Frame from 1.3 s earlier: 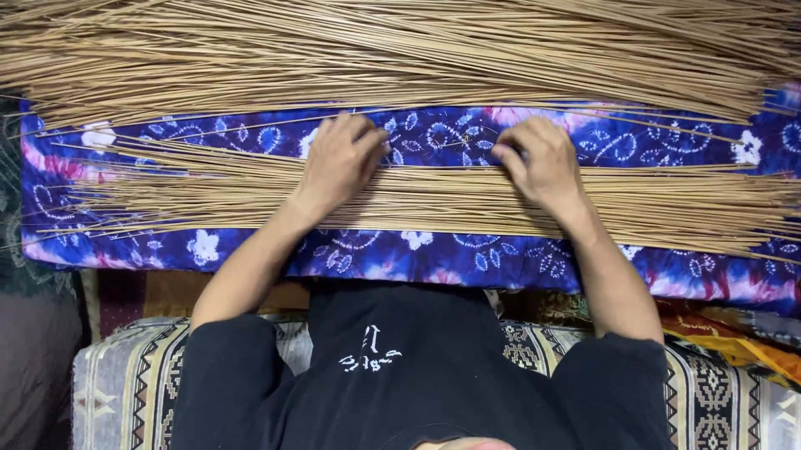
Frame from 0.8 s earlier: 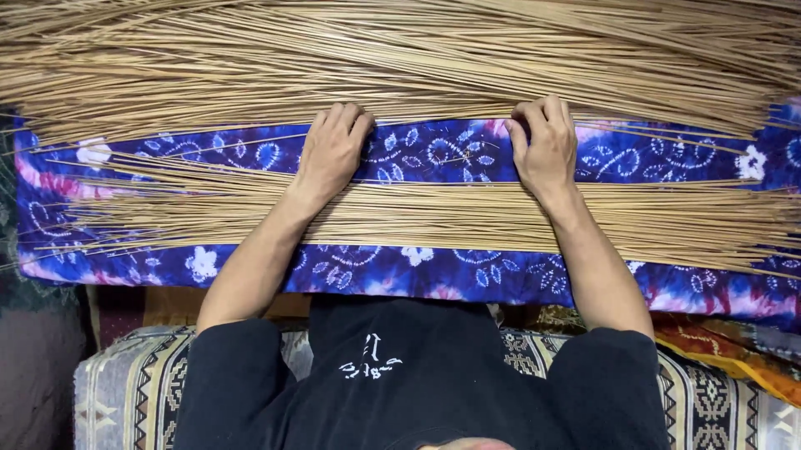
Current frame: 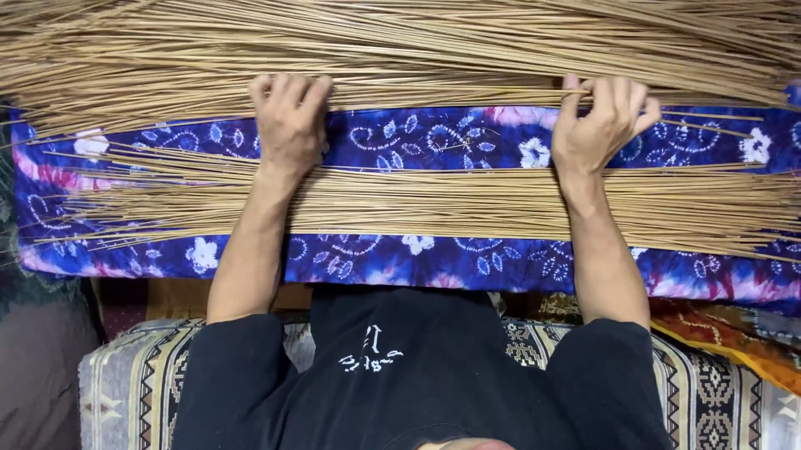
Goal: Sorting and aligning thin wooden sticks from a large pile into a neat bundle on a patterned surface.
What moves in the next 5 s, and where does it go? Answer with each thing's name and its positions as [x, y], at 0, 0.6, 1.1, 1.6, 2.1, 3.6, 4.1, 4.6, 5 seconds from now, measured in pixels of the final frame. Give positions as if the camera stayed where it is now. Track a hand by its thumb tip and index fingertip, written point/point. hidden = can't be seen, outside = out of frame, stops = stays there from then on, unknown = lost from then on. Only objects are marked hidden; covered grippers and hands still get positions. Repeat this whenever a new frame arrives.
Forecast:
thin wooden stick: [438, 91] [448, 157] [446, 177] hidden hidden hidden hidden hidden hidden
left hand: [320, 89]/[327, 80] [392, 158]/[392, 157] [412, 184]/[405, 172] [394, 77]/[385, 60] [379, 70]/[376, 67] [406, 79]/[396, 64] [412, 92]/[401, 78] [400, 96]/[408, 91] [402, 97]/[409, 89]
right hand: [574, 73]/[581, 93] [489, 171]/[501, 162] [476, 195]/[483, 180] [519, 89]/[530, 87] [534, 85]/[540, 86] [498, 75]/[508, 82] [484, 101]/[494, 97] [492, 87]/[503, 89] [510, 79]/[523, 89]

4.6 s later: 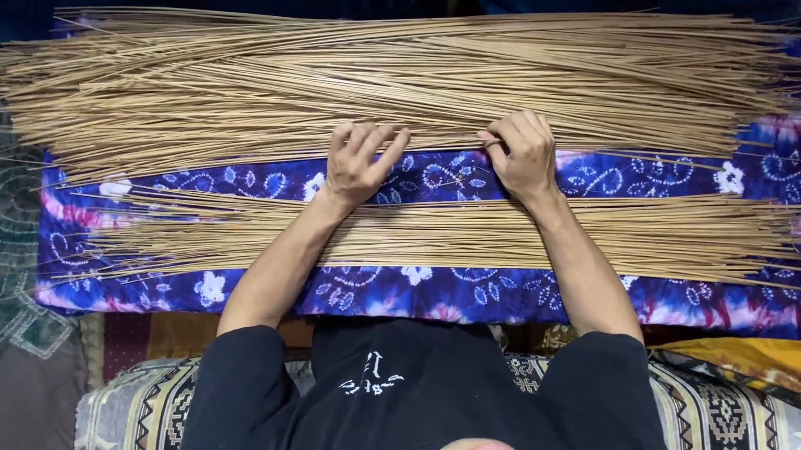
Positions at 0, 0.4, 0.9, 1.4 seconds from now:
thin wooden stick: [444, 141] [443, 149] [440, 209] hidden
left hand: [398, 141]/[404, 136] [399, 142]/[405, 135] [380, 224]/[379, 223] [386, 148]/[377, 130]
right hand: [480, 132]/[489, 134] [495, 125]/[506, 134] [493, 224]/[492, 219] [487, 153]/[498, 149]

